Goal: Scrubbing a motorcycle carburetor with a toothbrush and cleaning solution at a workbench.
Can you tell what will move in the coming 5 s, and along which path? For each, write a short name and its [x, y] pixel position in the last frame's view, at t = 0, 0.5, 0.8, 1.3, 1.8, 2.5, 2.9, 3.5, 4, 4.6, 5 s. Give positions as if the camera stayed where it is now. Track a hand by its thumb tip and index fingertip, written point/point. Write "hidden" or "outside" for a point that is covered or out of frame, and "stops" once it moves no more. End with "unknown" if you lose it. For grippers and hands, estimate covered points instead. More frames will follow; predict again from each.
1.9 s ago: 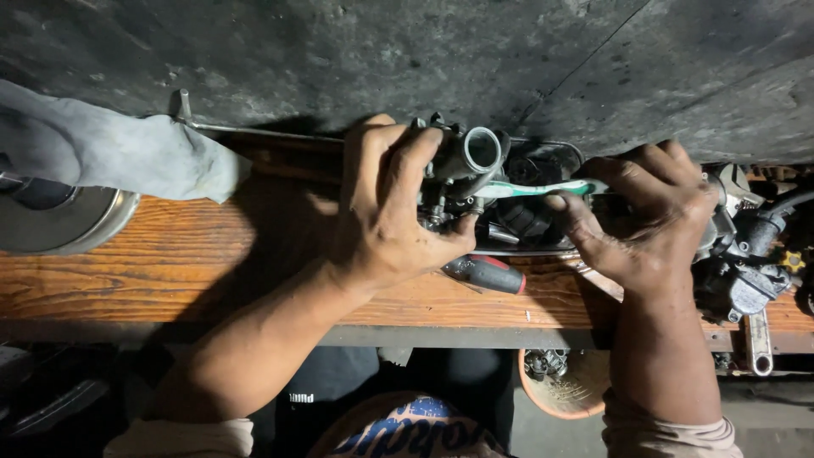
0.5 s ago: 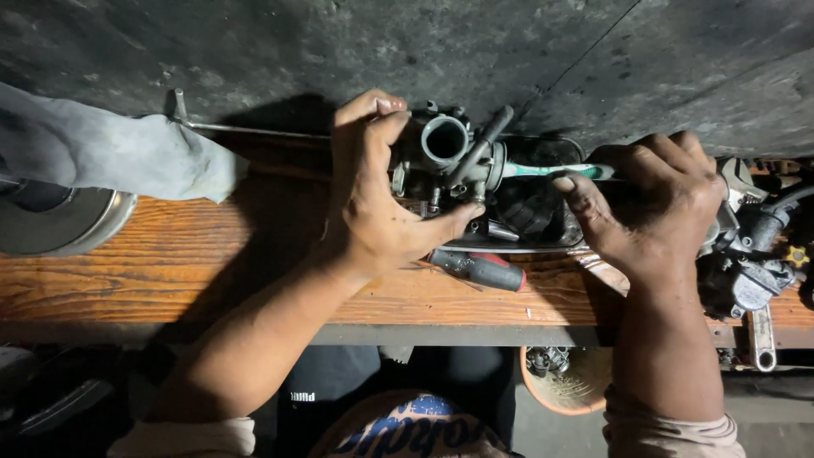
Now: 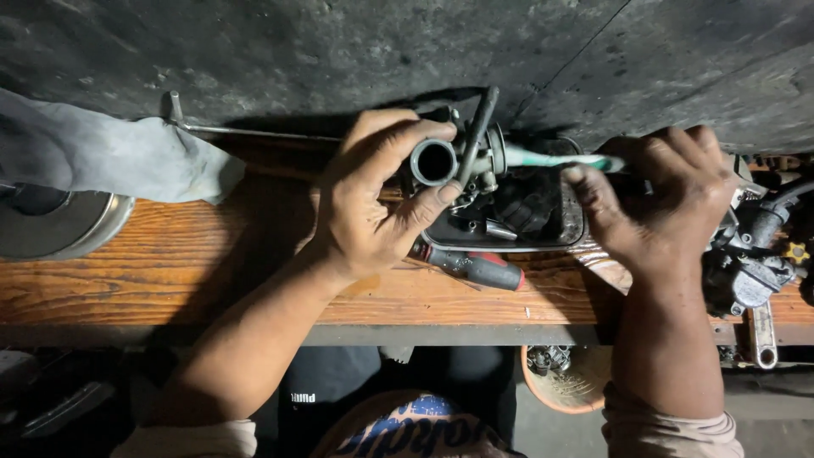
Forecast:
green and white toothbrush: [557, 160] [526, 188] [518, 188] [555, 210] [539, 202] [538, 194] [540, 183] [549, 183] [549, 182] [546, 187] [540, 187]
left hand: [450, 188]/[443, 127] [467, 196]/[446, 141] [473, 194]/[446, 142] [476, 191]/[448, 143] [470, 183]/[446, 145] [477, 207]/[455, 153] [470, 204]/[446, 148] [472, 202]/[450, 146] [472, 198]/[450, 147] [471, 196]/[446, 144] [465, 187]/[442, 134]
right hand: [574, 163]/[623, 179] [508, 193]/[554, 167] [491, 186]/[546, 186] [591, 216]/[642, 205] [576, 209]/[596, 186] [555, 194]/[613, 208] [558, 185]/[609, 196] [571, 187]/[637, 207] [573, 184]/[629, 202] [564, 185]/[604, 194] [565, 186]/[597, 181]

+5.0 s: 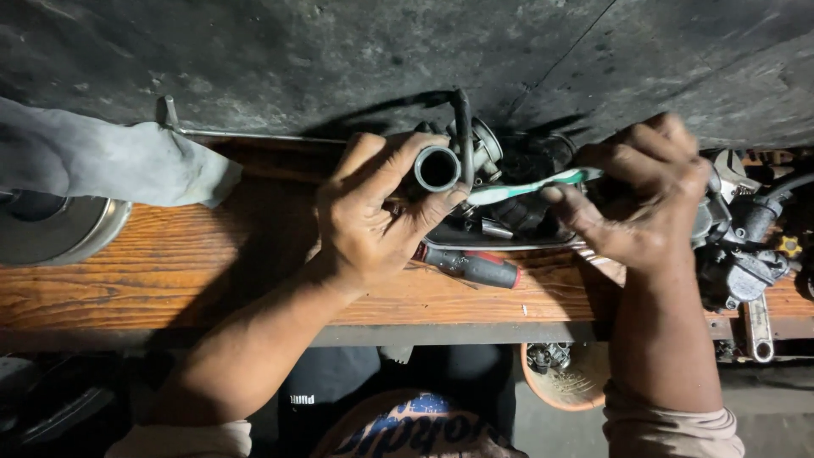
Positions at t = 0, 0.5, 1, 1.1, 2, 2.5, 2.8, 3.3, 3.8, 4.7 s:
grey metal carburetor body with black hose: [453, 165] [448, 168] [454, 172] [456, 174] [429, 158] [423, 157] [412, 150] [430, 156] [441, 147] [454, 160]
green and white toothbrush: [534, 186] [566, 184] [545, 173] [548, 167] [501, 189] [507, 188] [517, 178] [517, 180] [540, 192] [540, 177]
left hand: [458, 186]/[434, 135] [438, 176]/[417, 132] [451, 185]/[418, 147] [457, 198]/[418, 148] [456, 182]/[409, 141] [454, 187]/[402, 151] [441, 176]/[389, 149] [450, 188]/[405, 150] [458, 201]/[412, 156] [417, 184]/[390, 138]
right hand: [559, 184]/[591, 179] [583, 187]/[616, 174] [560, 174]/[607, 177] [560, 168]/[608, 174] [478, 190]/[509, 170] [533, 195]/[558, 165] [543, 183]/[576, 161] [551, 188]/[559, 172] [554, 193]/[588, 180] [529, 188]/[537, 164]

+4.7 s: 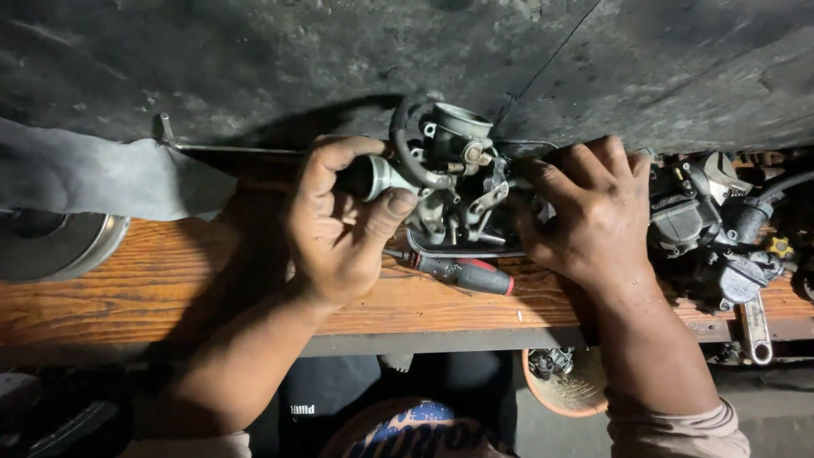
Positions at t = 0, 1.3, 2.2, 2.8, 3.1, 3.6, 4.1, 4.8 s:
grey metal carburetor body with black hose: [439, 169] [436, 162] [486, 208] [551, 224] [516, 246] [432, 248] [448, 264] [442, 312]
green and white toothbrush: [524, 184] [524, 187] [521, 197] [519, 206] stops
light grey cloth rag: [108, 176] [108, 176] [108, 176] [108, 176] [108, 176] [108, 176] [209, 196] [131, 271]
left hand: [403, 194]/[376, 149] [379, 160]/[413, 152] [419, 201]/[424, 183] [415, 233]/[421, 180] [374, 254]/[368, 205] [352, 234]/[369, 180] [291, 250]/[317, 232] [342, 344]/[329, 326]
right hand: [518, 194]/[526, 170] [516, 199]/[531, 170] [473, 271]/[524, 140] [522, 297]/[608, 179] [474, 313]/[556, 198] [408, 297]/[472, 206] [418, 311]/[474, 228] [424, 377]/[466, 267]

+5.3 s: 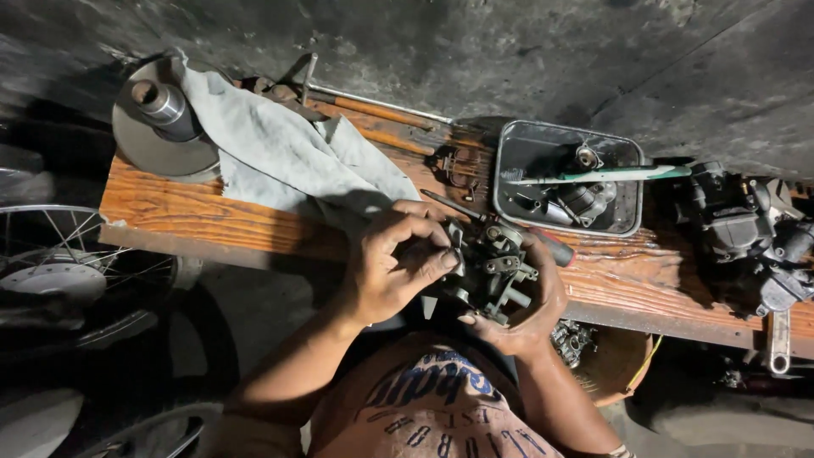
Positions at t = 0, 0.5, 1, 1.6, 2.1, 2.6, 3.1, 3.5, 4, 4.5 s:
grey metal carburetor body with black hose: [493, 270] [480, 258] [463, 245] [455, 235] [464, 236] [466, 234] [466, 233] [458, 230] stops
light grey cloth rag: [295, 159] [305, 148] [317, 145] [311, 142] [327, 149] [318, 146] [324, 146] [331, 141] [337, 145] [333, 153]
left hand: [455, 257]/[445, 242] [461, 249]/[446, 216] [451, 233]/[456, 203] [397, 198]/[406, 213] [443, 250]/[438, 198] [440, 263]/[447, 209] [427, 245]/[440, 209] [424, 218]/[449, 179] [445, 259]/[446, 247] [429, 266]/[433, 262]
right hand: [471, 317]/[526, 237] [450, 291]/[510, 221] [437, 277]/[498, 223] [438, 276]/[501, 229] [445, 267]/[499, 230] [444, 276]/[498, 230] stops

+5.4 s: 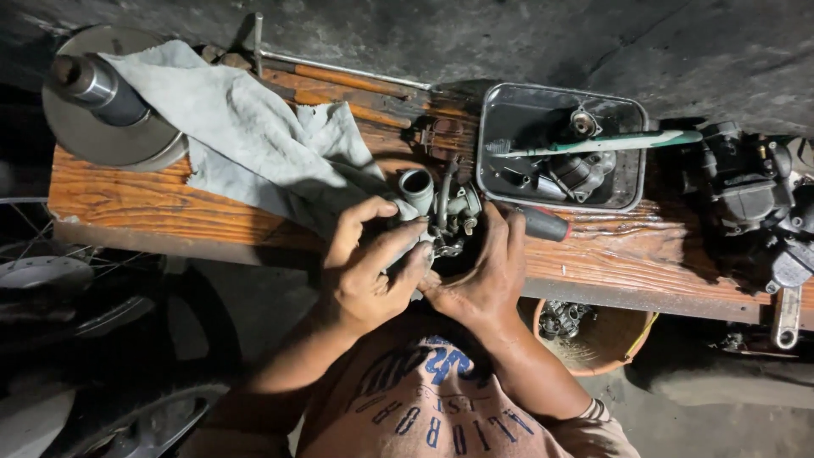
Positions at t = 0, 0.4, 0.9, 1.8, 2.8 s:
left hand: [422, 244]/[424, 222] [415, 237]/[411, 207] [419, 223]/[414, 213] [412, 221]/[409, 212] [418, 239]/[392, 210]

